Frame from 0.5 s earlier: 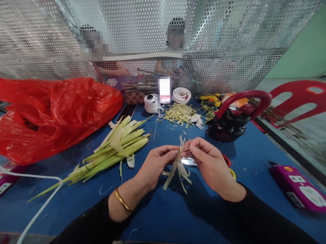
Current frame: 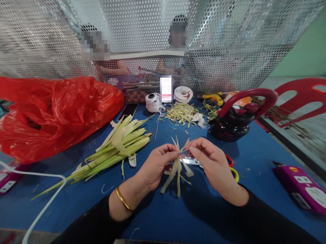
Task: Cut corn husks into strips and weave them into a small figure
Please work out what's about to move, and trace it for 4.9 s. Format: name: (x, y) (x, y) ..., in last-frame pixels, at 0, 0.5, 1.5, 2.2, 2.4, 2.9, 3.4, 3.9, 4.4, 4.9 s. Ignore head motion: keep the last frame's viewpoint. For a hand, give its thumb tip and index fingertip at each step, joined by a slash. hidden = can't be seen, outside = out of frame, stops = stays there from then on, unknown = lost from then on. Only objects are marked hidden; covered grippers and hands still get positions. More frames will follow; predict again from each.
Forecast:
left hand: (183, 152)/(177, 154) (180, 150)/(177, 148) (178, 149)/(173, 148) (182, 153)/(175, 148) (180, 151)/(174, 148) (178, 149)/(176, 145) (178, 150)/(176, 145) (178, 150)/(176, 146) (178, 150)/(176, 145) (182, 155)/(176, 142)
right hand: (189, 147)/(190, 153) (184, 160)/(178, 162) (186, 151)/(185, 152) (176, 158)/(178, 162) (179, 155)/(182, 160) (182, 150)/(183, 141) (181, 151)/(185, 162) (179, 152)/(184, 157) (180, 155)/(179, 159) (183, 152)/(185, 159)

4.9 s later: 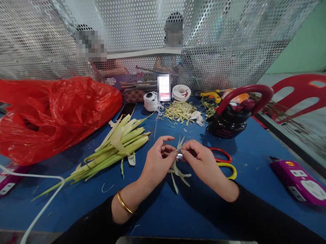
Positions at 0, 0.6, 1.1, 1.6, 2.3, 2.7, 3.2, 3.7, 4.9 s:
small bundle of tied corn husk strips: (175, 163) (173, 168) (167, 163) (159, 158) (164, 154) (164, 145) (164, 146) (163, 141) (165, 145)
scissors with red and yellow handles: (215, 161) (215, 161) (203, 162) (203, 163) (189, 172) (181, 178) stops
left hand: (180, 152)/(174, 140) (177, 152)/(183, 153) (172, 143)/(170, 146) (163, 138)/(163, 140) (161, 137)/(161, 139) (159, 136)/(161, 140) (160, 135)/(160, 138) (161, 135)/(162, 139) (161, 137)/(162, 142)
right hand: (182, 150)/(183, 156) (182, 149)/(184, 155) (213, 157)/(205, 150) (223, 167)/(202, 150) (214, 176)/(179, 166) (194, 182)/(175, 171) (191, 180)/(174, 174) (187, 178)/(173, 173) (182, 180)/(180, 190)

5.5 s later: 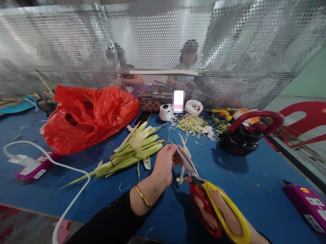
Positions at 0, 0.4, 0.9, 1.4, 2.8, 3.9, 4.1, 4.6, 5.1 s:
small bundle of tied corn husk strips: (184, 153) (177, 154) (183, 156) (203, 151) (198, 166) (194, 183) (187, 179) (187, 173) (191, 170)
scissors with red and yellow handles: (201, 186) (218, 175) (214, 172) (214, 169) stops
left hand: (178, 144)/(178, 149) (176, 147)/(177, 149) (184, 149)/(182, 153) (190, 132)/(188, 133) (190, 153)/(196, 144) (200, 162)/(205, 166) (199, 164)/(203, 170) (186, 151)/(194, 155) (193, 156)/(195, 160)
right hand: (209, 188)/(188, 183) (211, 176)/(209, 162) (199, 157)/(197, 155) (206, 136)/(204, 141) (198, 153)/(198, 160) (204, 151)/(203, 153) (207, 147)/(203, 146) (189, 175)/(193, 164) (201, 156)/(199, 159)

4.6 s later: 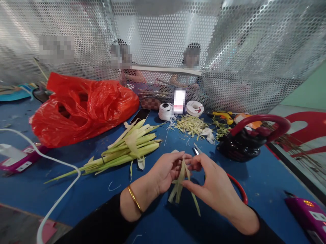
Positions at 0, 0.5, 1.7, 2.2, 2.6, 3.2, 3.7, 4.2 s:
small bundle of tied corn husk strips: (182, 176) (187, 173) (189, 173) (191, 176) (199, 171) (190, 169) (184, 162) (181, 163)
left hand: (183, 152)/(191, 157) (190, 158)/(193, 162) (187, 155)/(189, 159) (194, 160)/(193, 165) (200, 178)/(211, 190) (203, 164)/(200, 174) (185, 154)/(195, 160) (188, 158)/(193, 158)
right hand: (185, 178)/(190, 167) (199, 159)/(197, 162) (197, 178)/(188, 169) (195, 172)/(187, 174) (198, 163)/(196, 169) (197, 158)/(193, 157) (199, 159)/(200, 170) (194, 164)/(202, 177)

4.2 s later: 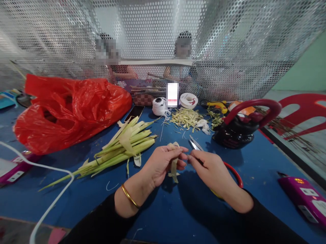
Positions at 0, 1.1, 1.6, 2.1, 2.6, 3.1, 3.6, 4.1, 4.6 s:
small bundle of tied corn husk strips: (176, 157) (179, 157) (180, 159) (177, 159) (180, 158) (177, 156) (187, 172) (182, 167) (177, 160)
left hand: (183, 151)/(188, 151) (189, 150)/(189, 159) (188, 150)/(188, 156) (183, 148)/(188, 148) (178, 144)/(184, 140) (177, 146)/(182, 142) (200, 169)/(200, 174) (194, 158)/(194, 160) (183, 151)/(188, 149)
right hand: (189, 156)/(198, 168) (193, 154)/(193, 160) (189, 150)/(193, 165) (191, 149)/(192, 159) (177, 166)/(176, 172) (177, 173)/(182, 182) (186, 152)/(187, 163) (185, 171)/(179, 170) (184, 169)/(178, 167)

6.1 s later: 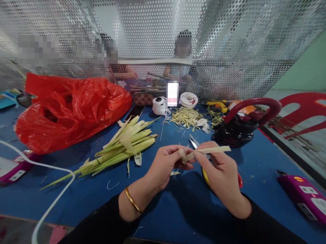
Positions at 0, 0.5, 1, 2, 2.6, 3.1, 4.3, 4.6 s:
small bundle of tied corn husk strips: (186, 156) (187, 156) (186, 155) (185, 156) (184, 156) (180, 153) (190, 166) (190, 166)
left hand: (192, 148)/(194, 153) (190, 146)/(193, 150) (187, 146)/(192, 149) (186, 145)/(189, 146) (186, 147)/(191, 149) (178, 142)/(183, 142) (197, 164)/(200, 170) (196, 166)/(199, 171)
right hand: (196, 152)/(194, 157) (194, 152)/(192, 161) (194, 151)/(193, 162) (188, 150)/(191, 170) (185, 150)/(186, 164) (189, 156)/(184, 157) (189, 151)/(192, 158) (187, 153)/(187, 157)

